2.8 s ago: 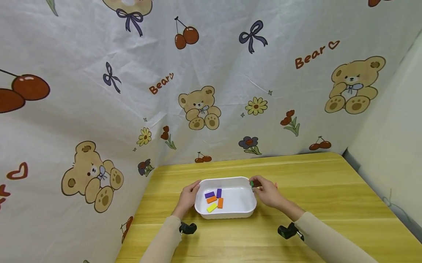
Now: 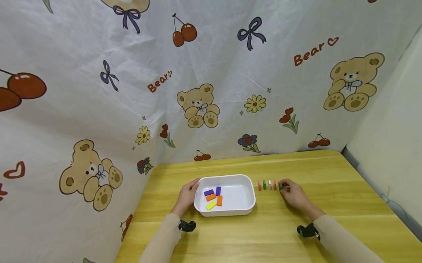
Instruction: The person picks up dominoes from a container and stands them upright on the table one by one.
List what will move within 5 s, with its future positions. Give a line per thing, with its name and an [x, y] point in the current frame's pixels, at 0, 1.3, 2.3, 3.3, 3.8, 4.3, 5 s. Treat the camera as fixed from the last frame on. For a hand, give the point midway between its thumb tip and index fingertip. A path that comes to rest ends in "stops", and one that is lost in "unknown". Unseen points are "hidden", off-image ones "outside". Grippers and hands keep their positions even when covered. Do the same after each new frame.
right hand: [284, 189] [284, 185] [288, 187] [272, 186] [263, 187] [250, 186] [236, 189]

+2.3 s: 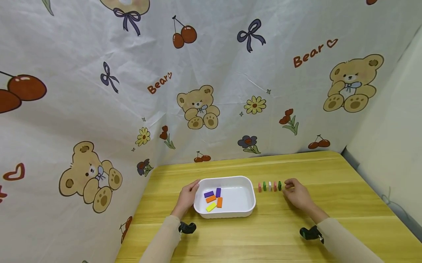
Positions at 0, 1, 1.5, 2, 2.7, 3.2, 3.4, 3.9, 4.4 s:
right hand: [288, 188] [272, 187] [263, 188] [250, 187] [236, 190] [231, 191] [229, 193] [224, 195] [221, 202]

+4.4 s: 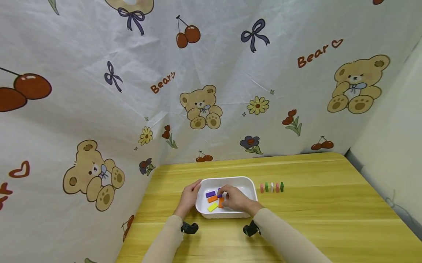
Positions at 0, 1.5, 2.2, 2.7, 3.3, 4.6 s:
orange domino: [221, 203] [222, 204] [222, 199] [222, 196] [223, 193] [238, 192]
right hand: [223, 202] [224, 207] [223, 202] [223, 199] [224, 198] [240, 196]

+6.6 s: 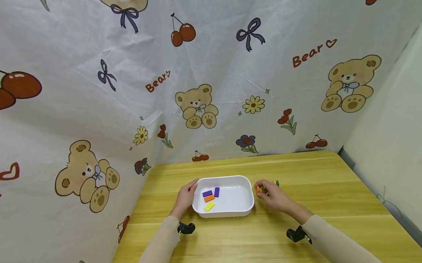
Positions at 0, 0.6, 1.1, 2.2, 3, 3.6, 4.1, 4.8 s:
right hand: [259, 192] [263, 196] [263, 197] [261, 197] [263, 193] [253, 189] [240, 193] [227, 193]

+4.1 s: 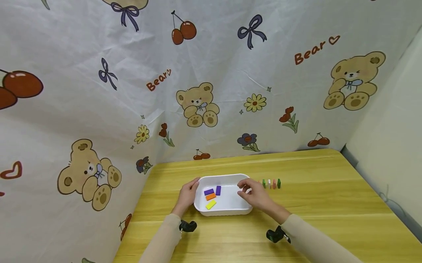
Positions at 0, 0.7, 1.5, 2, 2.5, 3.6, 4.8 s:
right hand: [241, 191] [228, 191] [220, 193] [217, 194] [212, 199] [213, 207] [214, 207]

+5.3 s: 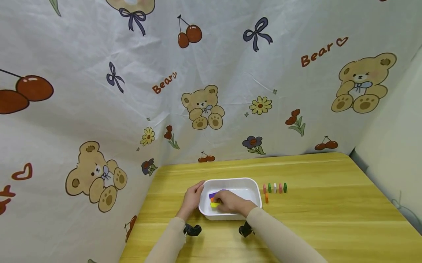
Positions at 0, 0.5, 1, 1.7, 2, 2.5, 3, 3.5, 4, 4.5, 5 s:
yellow domino: [215, 205] [217, 199] [219, 196] [221, 196] [222, 195] [226, 195] [228, 196] [233, 197] [243, 197] [252, 198] [258, 200]
right hand: [219, 207] [219, 200] [222, 200] [221, 198] [223, 198] [224, 198] [227, 197] [232, 199] [244, 201] [253, 201] [258, 203]

